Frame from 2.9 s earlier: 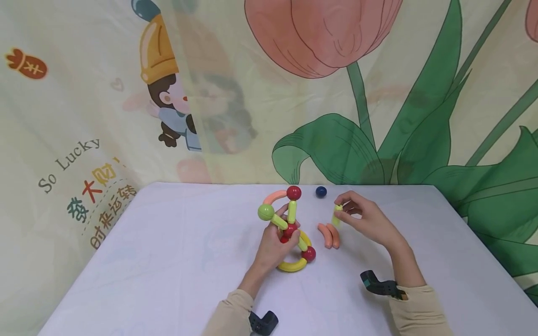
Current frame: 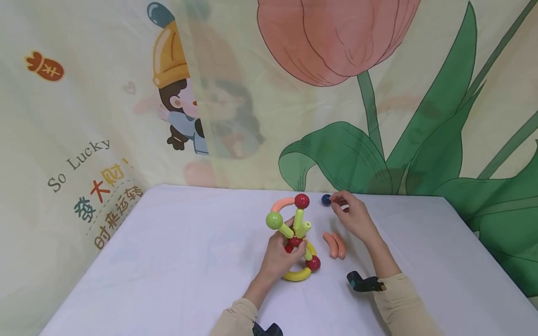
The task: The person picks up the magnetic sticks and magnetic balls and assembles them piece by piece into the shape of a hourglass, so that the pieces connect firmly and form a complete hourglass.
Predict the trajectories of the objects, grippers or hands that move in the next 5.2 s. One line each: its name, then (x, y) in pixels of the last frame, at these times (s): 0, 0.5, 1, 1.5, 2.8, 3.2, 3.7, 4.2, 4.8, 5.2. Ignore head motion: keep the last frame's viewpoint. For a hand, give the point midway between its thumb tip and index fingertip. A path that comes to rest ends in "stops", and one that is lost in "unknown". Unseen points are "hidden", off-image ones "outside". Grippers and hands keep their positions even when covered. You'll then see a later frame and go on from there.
dark blue magnetic ball: (327, 200) (327, 200) (331, 211) (338, 208) (312, 216) stops
right hand: (330, 203) (325, 197) (326, 212) (334, 206) (311, 218) (310, 219) (335, 216) (340, 227) (333, 238) (334, 243)

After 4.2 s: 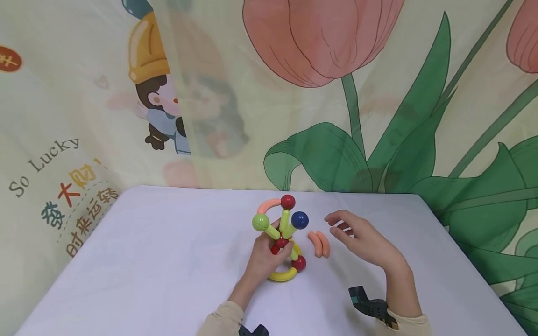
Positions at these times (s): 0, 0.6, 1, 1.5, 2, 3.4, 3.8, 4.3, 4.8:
pink curved magnetic stick: (324, 244) (324, 244) (324, 244) (324, 240) (322, 228) (304, 216) (303, 214) (300, 211) (298, 212)
right hand: (326, 228) (318, 237) (319, 242) (317, 234) (312, 219) (301, 219) (304, 214) (303, 208) (302, 207)

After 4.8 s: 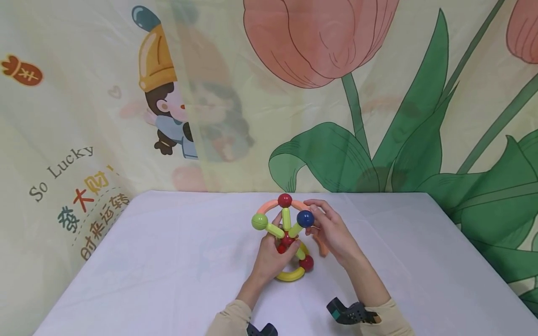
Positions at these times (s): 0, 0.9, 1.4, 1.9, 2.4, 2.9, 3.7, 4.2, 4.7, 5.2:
light green straight magnetic stick: (295, 230) (297, 230) (298, 232) (298, 232) (299, 232) (298, 232) (298, 231) (297, 231) (297, 228) (290, 220)
dark blue magnetic ball: (305, 218) (307, 219) (311, 222) (311, 221) (311, 221) (311, 222) (311, 222) (311, 221) (310, 217) (301, 207)
pink curved magnetic stick: (299, 205) (300, 205) (301, 207) (301, 207) (301, 207) (302, 207) (302, 208) (301, 207) (298, 205) (285, 199)
pink curved magnetic stick: (323, 247) (323, 247) (323, 247) (323, 247) (319, 242) (320, 236) (327, 221) (328, 216) (326, 210) (314, 212)
left hand: (291, 226) (292, 226) (291, 226) (290, 228) (291, 227) (291, 227) (290, 227) (288, 226) (286, 225) (277, 221)
right hand: (306, 206) (307, 212) (311, 212) (313, 235) (316, 243) (317, 236) (325, 224) (326, 219) (323, 213) (314, 218)

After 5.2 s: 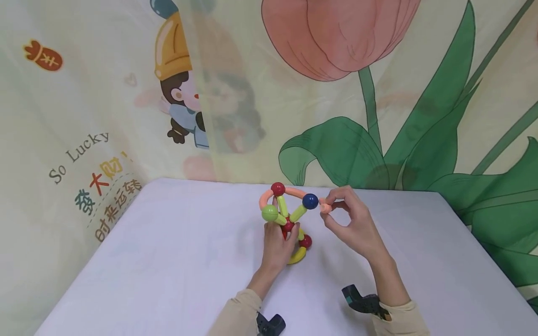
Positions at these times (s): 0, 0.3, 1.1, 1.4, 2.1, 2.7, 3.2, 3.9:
magnetic stick-and-ball hourglass structure: (288, 226) (287, 225) (286, 228) (286, 229) (287, 228) (287, 229) (288, 229) (299, 221)
light green straight magnetic stick: (298, 214) (297, 213) (295, 212) hidden hidden hidden (298, 213) (308, 209)
dark blue magnetic ball: (310, 202) (309, 199) (308, 200) (309, 199) (310, 199) (310, 202) (310, 206) (322, 206)
pink curved magnetic stick: (295, 192) (293, 191) (293, 192) (296, 194) (297, 194) (299, 195) (298, 194) (315, 188)
pink curved magnetic stick: (325, 206) (316, 213) (298, 220) (294, 219) (293, 218) (290, 219) (291, 221) (300, 215)
left hand: (286, 214) (285, 213) (285, 215) (285, 215) (290, 216) (290, 217) (291, 217) (303, 207)
right hand: (323, 212) (314, 219) (297, 227) (292, 224) (293, 226) (294, 228) (303, 208) (316, 208)

